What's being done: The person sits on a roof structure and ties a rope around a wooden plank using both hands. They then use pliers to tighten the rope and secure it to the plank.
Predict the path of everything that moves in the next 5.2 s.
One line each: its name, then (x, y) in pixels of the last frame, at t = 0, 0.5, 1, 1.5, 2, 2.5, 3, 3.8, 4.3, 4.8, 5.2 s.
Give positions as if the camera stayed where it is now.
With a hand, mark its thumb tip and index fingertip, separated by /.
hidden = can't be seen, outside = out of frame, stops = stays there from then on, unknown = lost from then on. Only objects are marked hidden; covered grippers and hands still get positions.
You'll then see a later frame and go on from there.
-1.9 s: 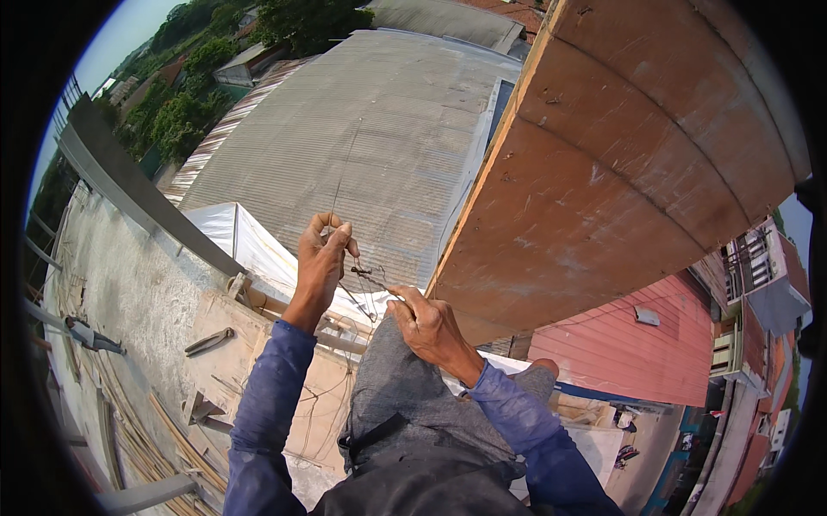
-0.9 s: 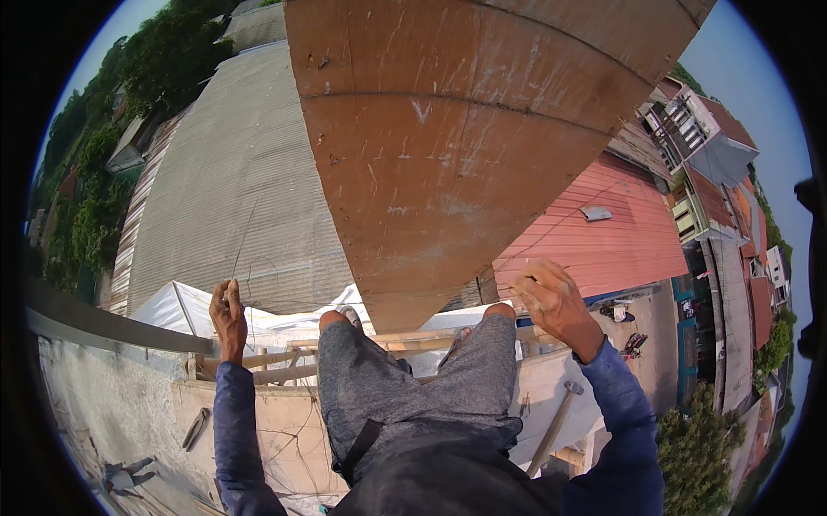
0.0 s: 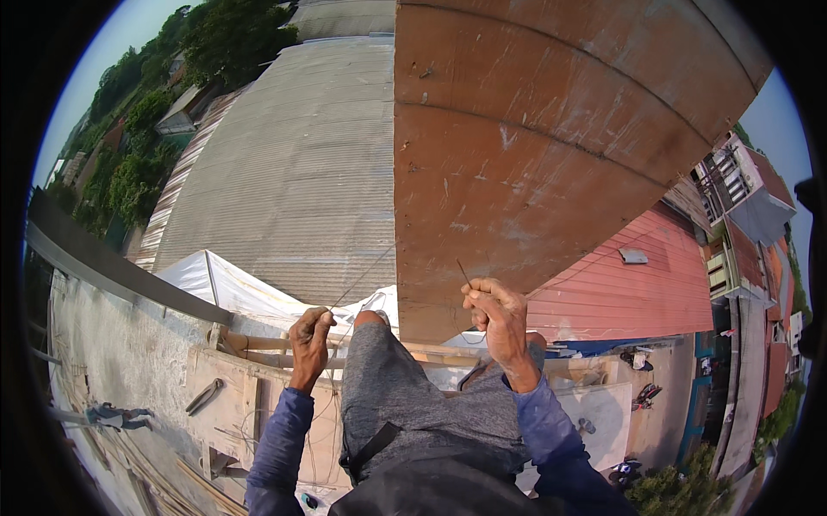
thin metal tie wire: (394, 329) (367, 319) (402, 303) (400, 306) (412, 310) (417, 315) (417, 324) (418, 335) (418, 344) (423, 327) (411, 320)
left hand: (328, 315)/(332, 320) (341, 349)/(342, 354) (399, 300)/(402, 309) (397, 298)/(396, 317) (406, 296)/(405, 314) (414, 305)/(414, 319) (417, 312)/(414, 325) (412, 327)/(398, 319) (412, 338)/(394, 321) (415, 333)/(393, 296) (408, 327)/(377, 298)
right hand: (475, 287)/(466, 285) (406, 295)/(402, 291) (407, 308)/(405, 303) (404, 308)/(403, 306) (427, 314)/(414, 311) (426, 313)/(419, 316) (416, 332)/(420, 324) (427, 336)/(431, 333) (430, 345)/(430, 341) (429, 333)/(430, 334) (421, 317)/(425, 326)

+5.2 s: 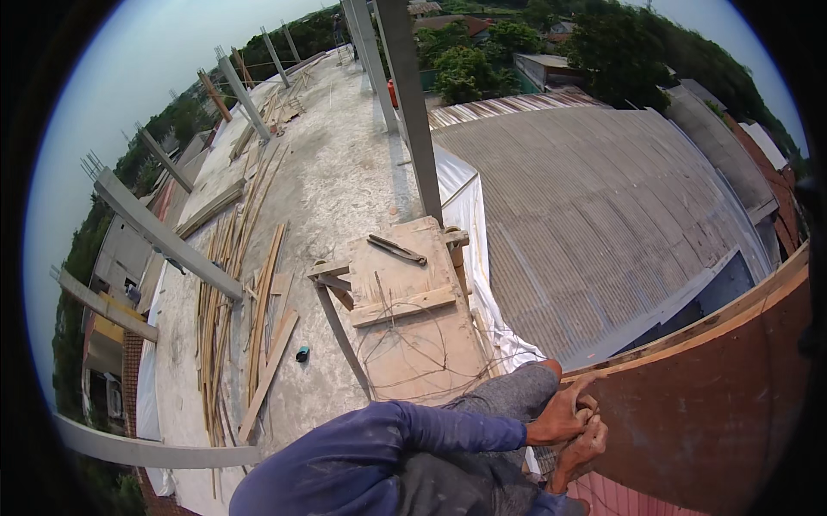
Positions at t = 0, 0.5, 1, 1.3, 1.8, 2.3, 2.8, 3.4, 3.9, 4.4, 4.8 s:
thin metal tie wire: (592, 413) (588, 435) (568, 453) (566, 453) (570, 448) (575, 456) (575, 466) (563, 463) (581, 458) (568, 452) (560, 458)
left hand: (586, 414)/(601, 377) (589, 429)/(595, 418) (561, 454)/(589, 427) (556, 451)/(591, 425) (571, 446)/(584, 414) (581, 441)/(592, 415) (554, 474)/(601, 434) (569, 451)/(586, 442) (570, 460)/(600, 433) (569, 454)/(565, 458) (562, 457)/(558, 458)
right hand: (597, 419)/(586, 425) (596, 430)/(585, 444) (570, 437)/(565, 451) (567, 435)/(564, 448) (572, 437)/(568, 449) (580, 447)/(577, 457) (568, 466)/(567, 470) (583, 454)/(581, 462) (577, 452)/(577, 459) (562, 447)/(563, 453) (566, 452)/(569, 457)

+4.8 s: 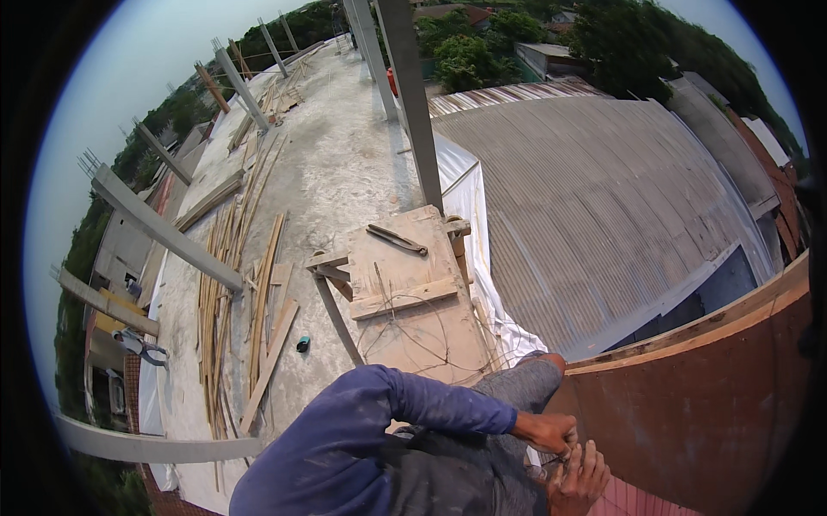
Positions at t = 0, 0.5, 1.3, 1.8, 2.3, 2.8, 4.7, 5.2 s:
thin metal tie wire: (563, 455) (548, 460) (568, 449) (568, 448) (575, 449) (583, 444) (703, 433) outside
left hand: (566, 454)/(561, 455) (543, 458)/(547, 454) (557, 449)/(552, 449) (564, 441)/(564, 442) (558, 444)/(569, 444) (573, 439)/(572, 439) (676, 373)/(664, 365) (580, 485)/(585, 476)
right hand: (570, 450)/(572, 454) (551, 473)/(556, 472) (568, 460)/(576, 452) (578, 447)/(571, 449) (575, 458)/(576, 460) (595, 436)/(586, 446) outside outside

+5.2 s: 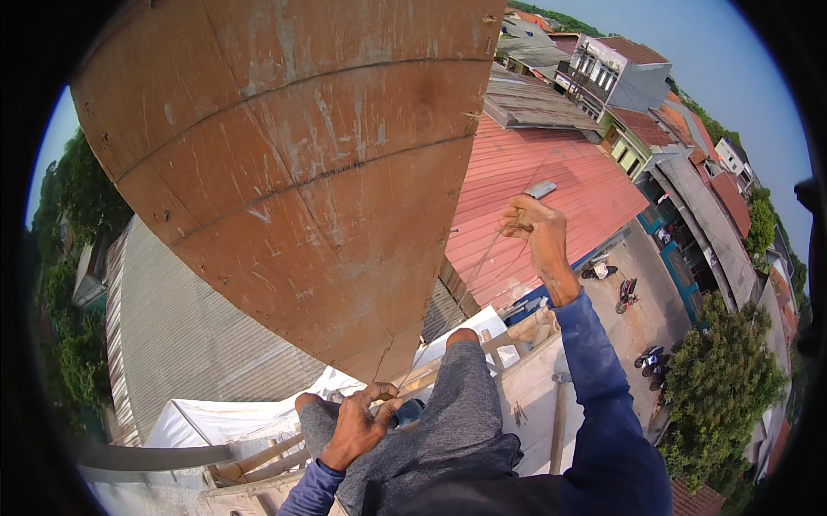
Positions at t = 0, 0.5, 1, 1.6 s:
thin metal tie wire: (459, 299) (486, 237) (487, 164) (480, 153)
left hand: (400, 403)/(393, 395) (302, 372)/(299, 372) (200, 317)/(203, 314) (204, 308)/(191, 288)
right hand: (517, 208)/(511, 199) (500, 183)/(496, 184) (492, 163)/(493, 166) (489, 151)/(486, 154)

